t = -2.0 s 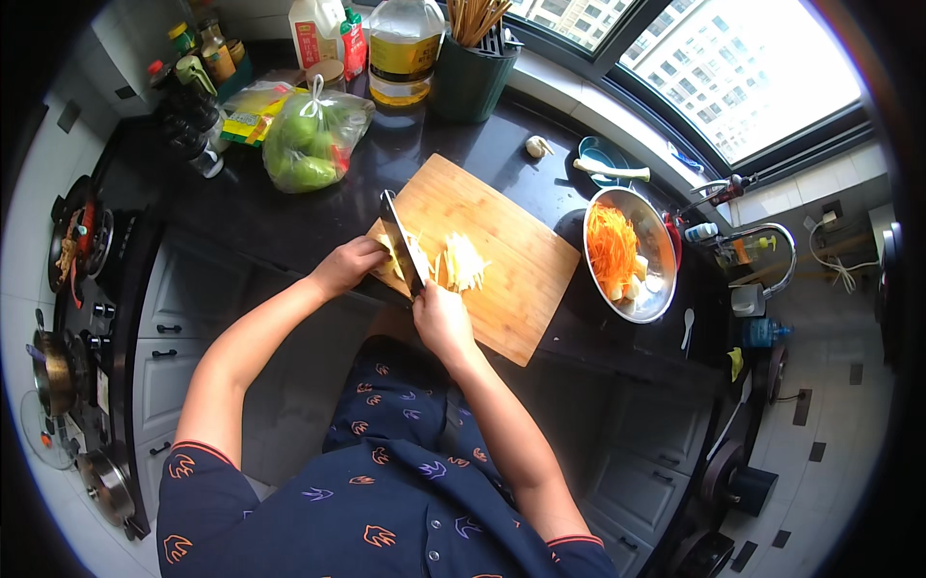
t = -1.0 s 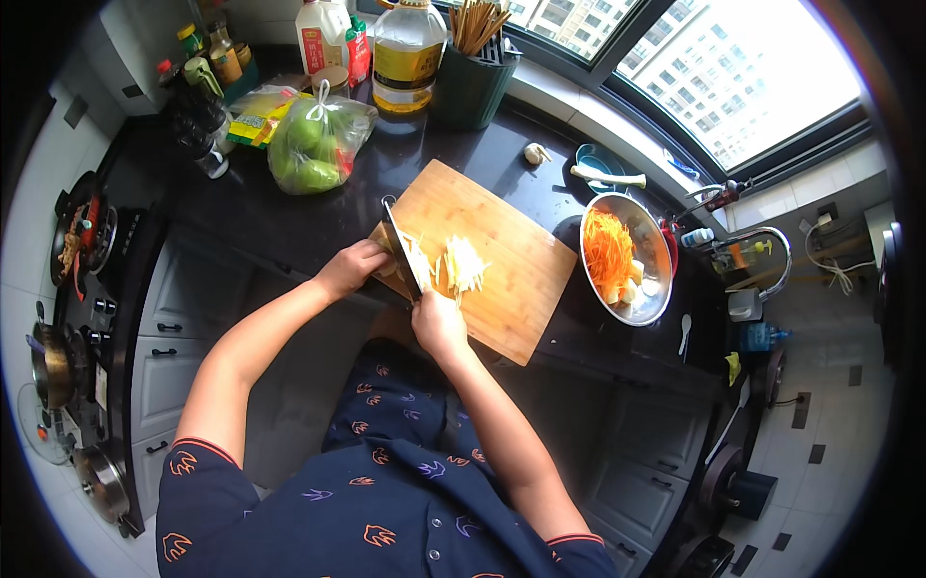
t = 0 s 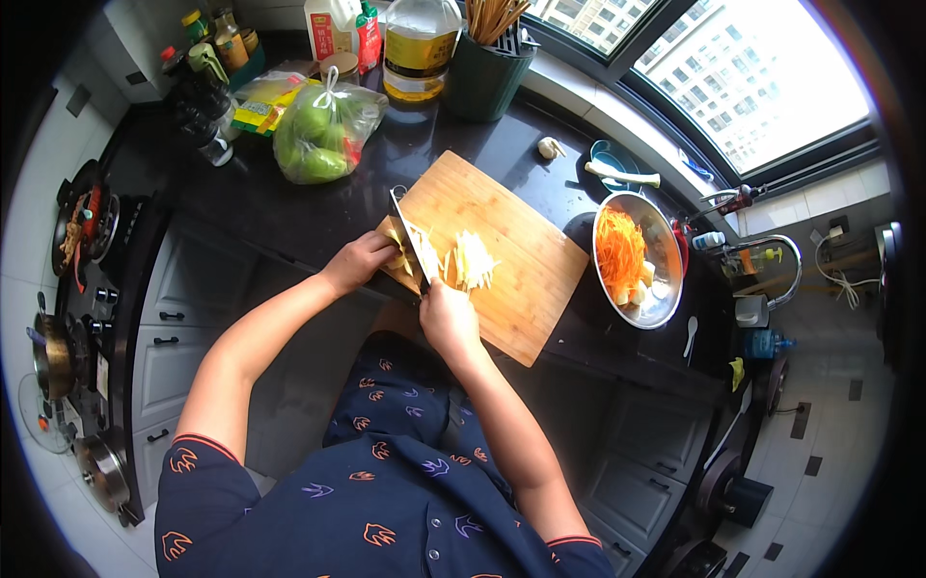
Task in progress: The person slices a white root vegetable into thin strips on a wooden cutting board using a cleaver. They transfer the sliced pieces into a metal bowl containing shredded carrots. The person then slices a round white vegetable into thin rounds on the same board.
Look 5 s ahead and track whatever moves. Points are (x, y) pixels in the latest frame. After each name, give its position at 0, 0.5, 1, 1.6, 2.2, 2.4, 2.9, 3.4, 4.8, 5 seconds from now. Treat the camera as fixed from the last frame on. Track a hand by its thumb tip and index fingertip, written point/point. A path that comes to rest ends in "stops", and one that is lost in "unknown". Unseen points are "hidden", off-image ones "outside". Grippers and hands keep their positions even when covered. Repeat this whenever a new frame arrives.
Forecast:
steel cleaver: (409, 243) (418, 244) (415, 244) (420, 252) (425, 249) (420, 252) (480, 258) (462, 261) (478, 279) (477, 279)
pile of pale vegetable strips: (473, 260) (473, 260) (473, 260) (473, 260) (473, 260) (473, 260) (496, 263) stops
stack of round pale vegetable slices: hidden hidden hidden hidden hidden hidden (391, 254) (387, 250) (396, 285) (396, 284)
left hand: (387, 258)/(394, 254) (386, 258)/(393, 253) (388, 259)/(392, 252) (397, 269)/(398, 257) (402, 268)/(400, 255) (397, 268)/(399, 259) (390, 265)/(391, 243) (364, 277)/(371, 232) (388, 301)/(406, 271) (389, 297)/(405, 272)
right hand: (427, 295)/(432, 294) (433, 296)/(436, 294) (429, 296)/(434, 294) (432, 305)/(435, 302) (438, 303)/(442, 297) (434, 306)/(438, 299) (484, 306)/(485, 306) (475, 310)/(476, 305) (483, 329)/(484, 325) (483, 329)/(484, 325)

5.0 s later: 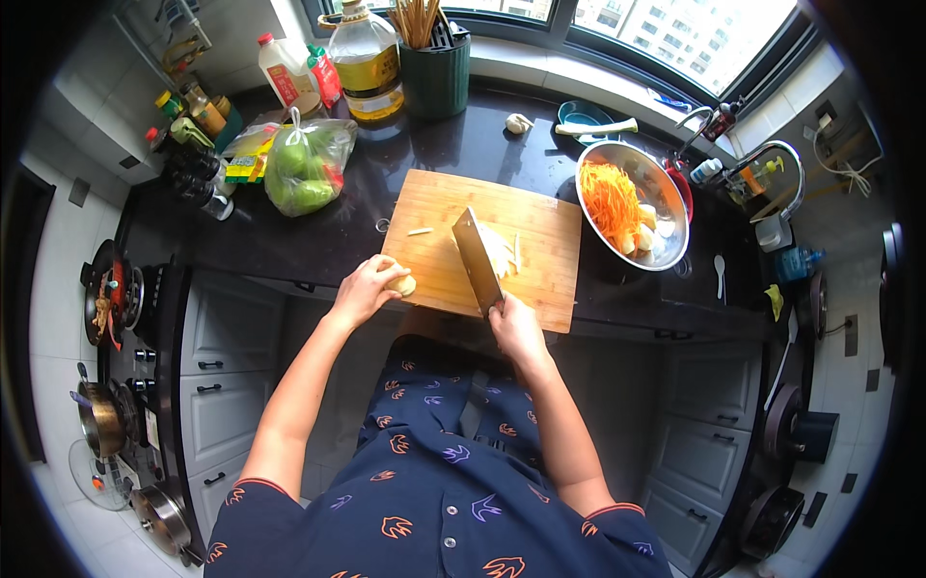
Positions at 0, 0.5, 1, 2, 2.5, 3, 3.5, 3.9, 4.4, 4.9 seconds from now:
steel cleaver: (476, 262) (477, 260) (478, 259) (478, 260) (479, 259) (480, 259) (479, 260) (446, 261) (430, 264) (433, 271)
stack of round pale vegetable slices: (401, 283) (418, 280) (403, 283) (426, 264) (414, 270) stops
left hand: (398, 298)/(407, 271) (418, 295)/(424, 268) (402, 297)/(405, 271) (420, 276)/(425, 251) (406, 281)/(415, 254) (419, 280)/(409, 254) (424, 284)/(414, 255) (407, 285)/(416, 265) (404, 279)/(415, 270) (404, 274)/(412, 269)
right hand: (492, 307)/(494, 304) (493, 306)/(494, 302) (492, 306)/(494, 303) (493, 304)/(495, 302) (492, 306)/(495, 302) (493, 306)/(495, 302) (494, 305)/(496, 302) (479, 303)/(481, 301) (473, 300)/(471, 298) (472, 306)/(471, 303)

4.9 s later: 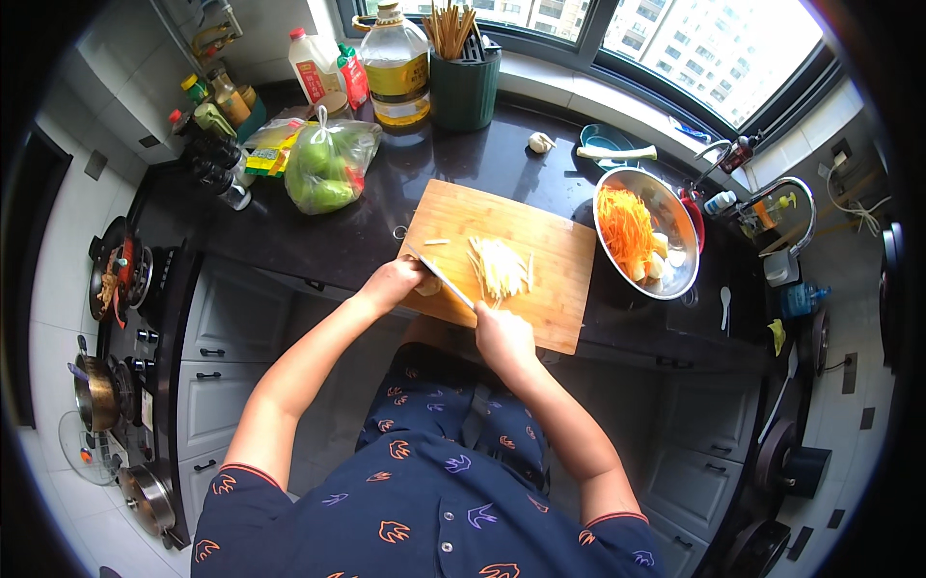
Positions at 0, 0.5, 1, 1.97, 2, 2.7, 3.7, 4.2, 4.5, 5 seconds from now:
right hand: (482, 320)/(481, 316) (479, 319)/(480, 317) (477, 315)/(477, 312) (471, 317)/(472, 316) (471, 317)/(471, 316) (470, 320)/(470, 319) (466, 317)/(471, 317) stops

